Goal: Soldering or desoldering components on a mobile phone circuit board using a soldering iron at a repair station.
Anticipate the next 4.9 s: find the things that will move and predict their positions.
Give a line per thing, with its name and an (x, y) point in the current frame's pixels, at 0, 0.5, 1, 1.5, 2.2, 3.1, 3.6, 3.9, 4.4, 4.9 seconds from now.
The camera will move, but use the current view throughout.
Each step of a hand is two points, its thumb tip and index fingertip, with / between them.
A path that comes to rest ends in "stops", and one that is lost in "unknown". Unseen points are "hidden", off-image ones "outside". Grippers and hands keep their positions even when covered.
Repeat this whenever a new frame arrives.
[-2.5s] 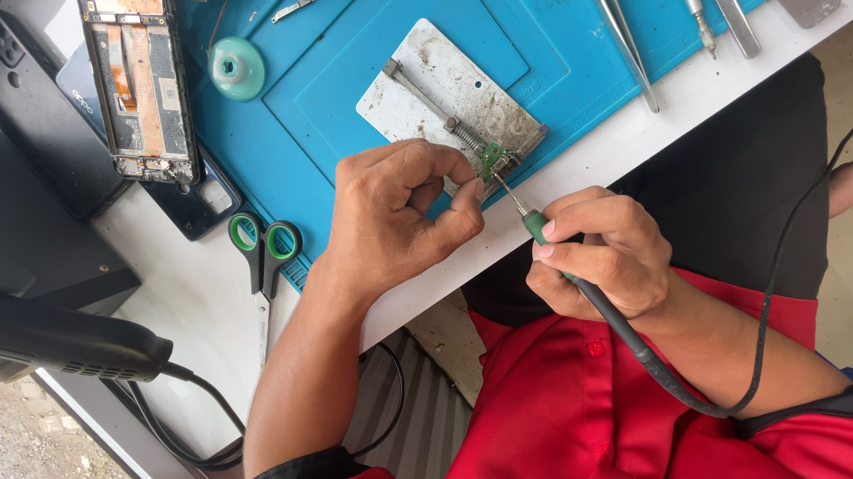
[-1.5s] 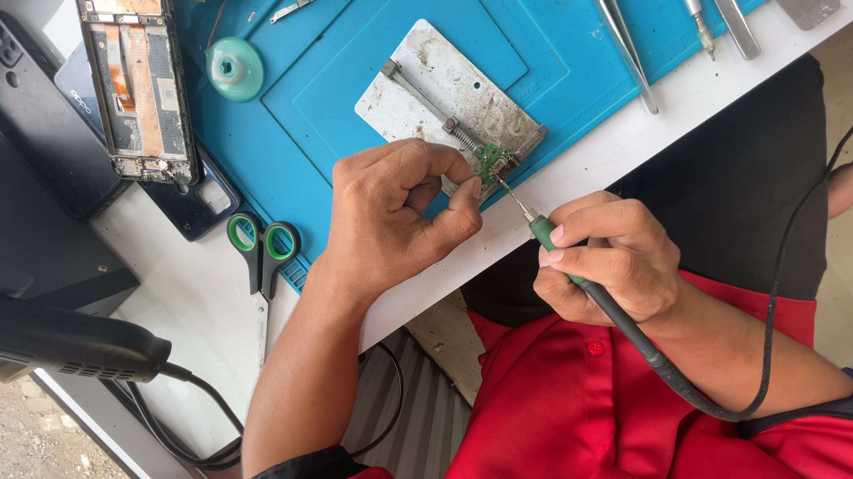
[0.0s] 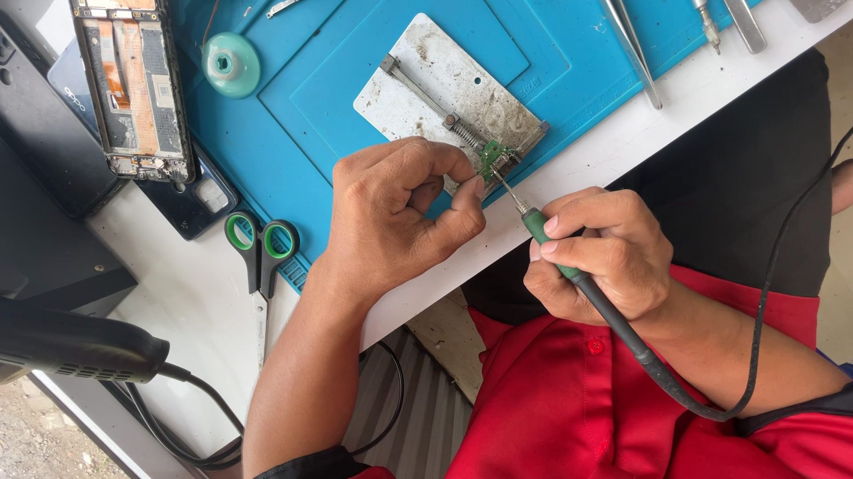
green and black soldering iron: (580, 278) (588, 279) (650, 272) (685, 272) (718, 271) (714, 267) (722, 267) (718, 268) (713, 267) (710, 262)
metal PCB holder with green circuit board: (450, 106) (450, 106) (450, 106) (450, 106) (452, 127) (445, 132) (460, 117) (469, 143) (470, 167) (464, 179)
left hand: (473, 183)/(467, 185) (471, 178)/(464, 181) (304, 125)/(310, 152) (334, 117)/(310, 116) (439, 113)/(438, 116) (436, 124)/(430, 118) (441, 127)/(436, 130) (448, 155)/(442, 170) (461, 180)/(415, 220) (463, 189)/(441, 231)
right hand: (537, 243)/(551, 249) (545, 246)/(562, 252) (594, 237)/(632, 239) (621, 242)/(661, 235) (656, 236)/(696, 238) (652, 232)/(696, 231) (656, 236)/(696, 232) (655, 241)/(691, 233) (652, 234)/(685, 233) (650, 230)/(681, 225)

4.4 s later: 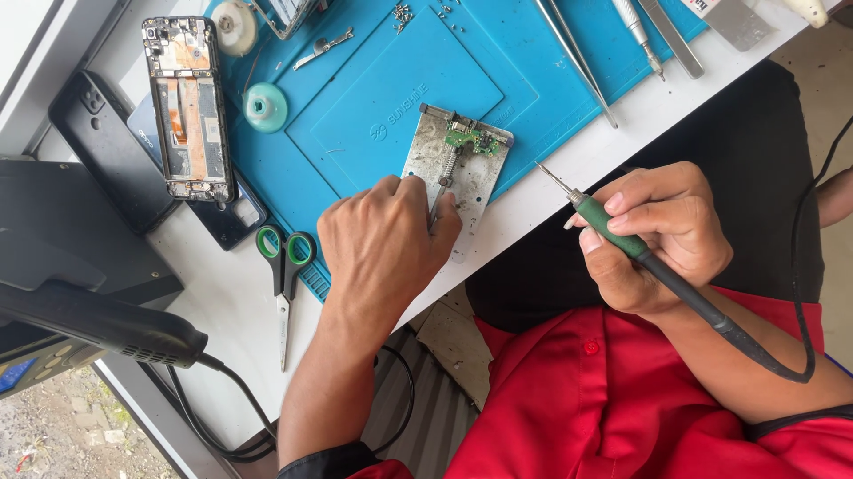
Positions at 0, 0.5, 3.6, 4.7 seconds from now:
green and black soldering iron: (644, 255) (643, 252) (643, 246) (646, 237)
metal PCB holder with green circuit board: (449, 181) (443, 191) (485, 195) (485, 195)
left hand: (444, 192)/(406, 227) (445, 200)/(428, 236) (145, 427)/(192, 328) (315, 158)/(311, 178)
right hand: (593, 230)/(621, 228) (593, 226)/(618, 222) (592, 221)/(621, 224) (593, 205)/(635, 202)

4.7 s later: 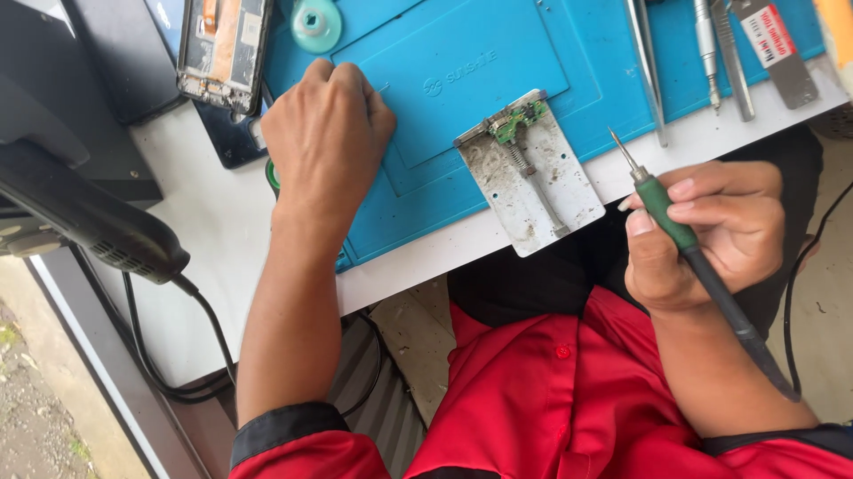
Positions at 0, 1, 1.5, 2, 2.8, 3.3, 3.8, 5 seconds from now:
green and black soldering iron: (690, 249) (594, 172) (591, 161) (595, 157) (591, 155) (593, 156) (588, 150) (619, 159)
thin piece of solder wire: (382, 89) (515, 156) (518, 152) (529, 149) (527, 146) (528, 145) (522, 139) (503, 136)
left hand: (359, 94)/(348, 114) (502, 149)/(497, 147) (504, 145)/(500, 142) (524, 153)/(515, 144) (524, 142)/(511, 138) (519, 147)/(512, 141) (509, 141)/(505, 138) (491, 143)/(494, 138)
right hand: (648, 209)/(687, 215) (534, 153)/(528, 134) (537, 154)/(535, 136) (550, 145)/(545, 129) (545, 141)/(540, 126) (548, 141)/(540, 125) (542, 138)/(536, 121) (561, 142)/(589, 122)

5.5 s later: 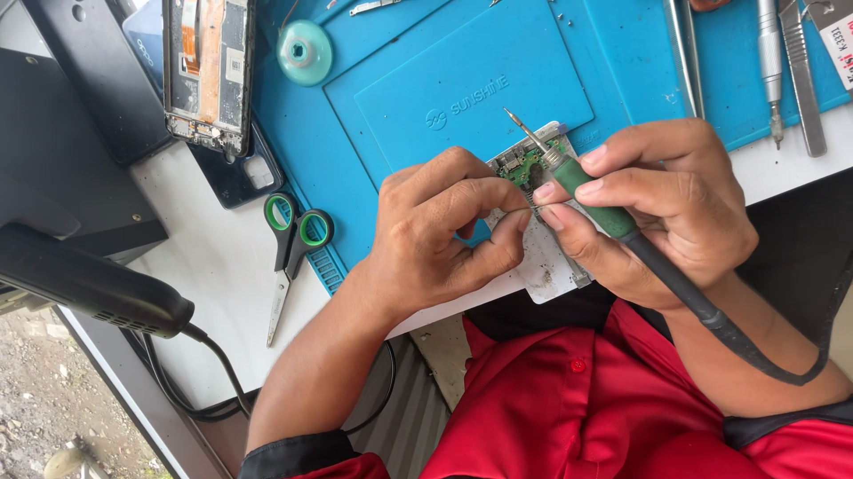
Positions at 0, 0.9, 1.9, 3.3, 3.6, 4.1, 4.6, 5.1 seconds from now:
green and black soldering iron: (630, 237) (628, 230) (676, 224) (649, 262) stops
thin piece of solder wire: (533, 208) (534, 198) (515, 175) (509, 170) stops
left hand: (520, 206)/(521, 209) (521, 202)/(521, 201) (497, 174)/(500, 179) (468, 175)/(478, 192) (468, 175)/(478, 191) (465, 175)/(479, 191) (470, 167)/(477, 194) (471, 166)/(476, 197)
right hand: (549, 201)/(593, 189) (547, 189)/(594, 179) (608, 185)/(633, 180) (588, 219)/(611, 220) stops

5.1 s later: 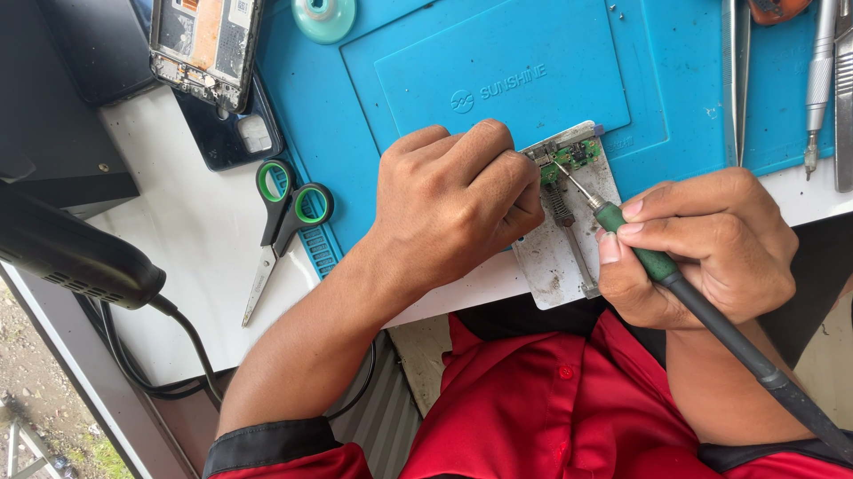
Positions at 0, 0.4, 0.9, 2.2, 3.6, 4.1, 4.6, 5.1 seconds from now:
green and black soldering iron: (670, 277) (669, 277) (666, 277) (658, 285) (626, 293) stops
thin piece of solder wire: (546, 164) (545, 164) (546, 164) (548, 163) (493, 171) stops
left hand: (499, 156)/(501, 190) (496, 157)/(500, 190) (501, 154)/(498, 192) (505, 152)/(500, 193) (448, 140)/(461, 160) (453, 139)/(458, 148) (462, 151)/(471, 150) (457, 161)/(464, 156)
right hand: (611, 225)/(637, 230) (609, 225)/(636, 229) (607, 226)/(629, 229) (605, 235)/(620, 233) (590, 264)/(596, 250) (586, 259)/(591, 249) (589, 267)/(596, 249) (588, 262)/(597, 246)

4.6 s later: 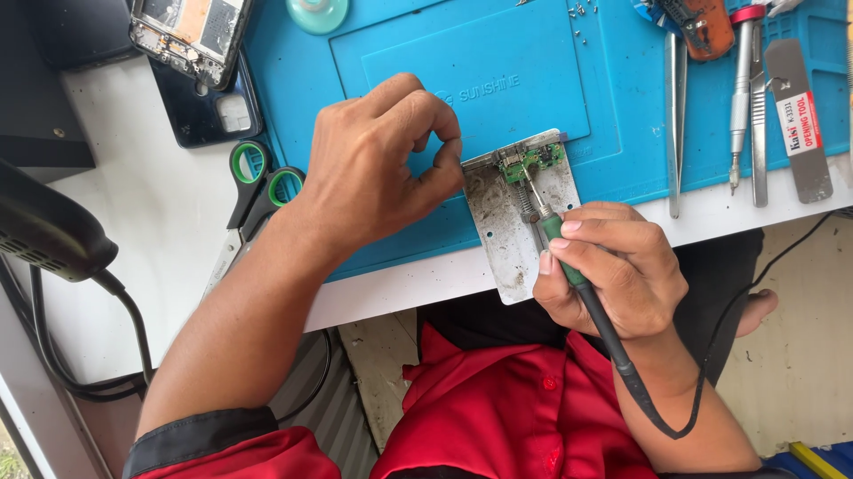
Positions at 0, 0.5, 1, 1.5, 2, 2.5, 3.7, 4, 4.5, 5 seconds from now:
green and black soldering iron: (582, 285) (579, 284) (585, 287) (588, 285) (587, 285) (593, 282) (622, 275) (619, 274) stops
thin piece of solder wire: (472, 166) (468, 170) (468, 167) (470, 168) (472, 169) (509, 165) (525, 167) stops
left hand: (439, 146)/(447, 143) (433, 154)/(441, 148) (437, 155)/(443, 150) (438, 156)/(446, 152) (439, 161)/(447, 156) (477, 158)/(474, 182) (498, 157)/(488, 186) (485, 157)/(483, 187) (495, 157)/(489, 184) (496, 155)/(484, 188)
right hand: (551, 259)/(557, 242) (550, 255)/(558, 240) (555, 258)/(563, 240) (558, 254)/(564, 238) (557, 255)/(563, 237) (560, 256)/(568, 237) (585, 240)/(591, 229) (581, 240)/(589, 229) stops

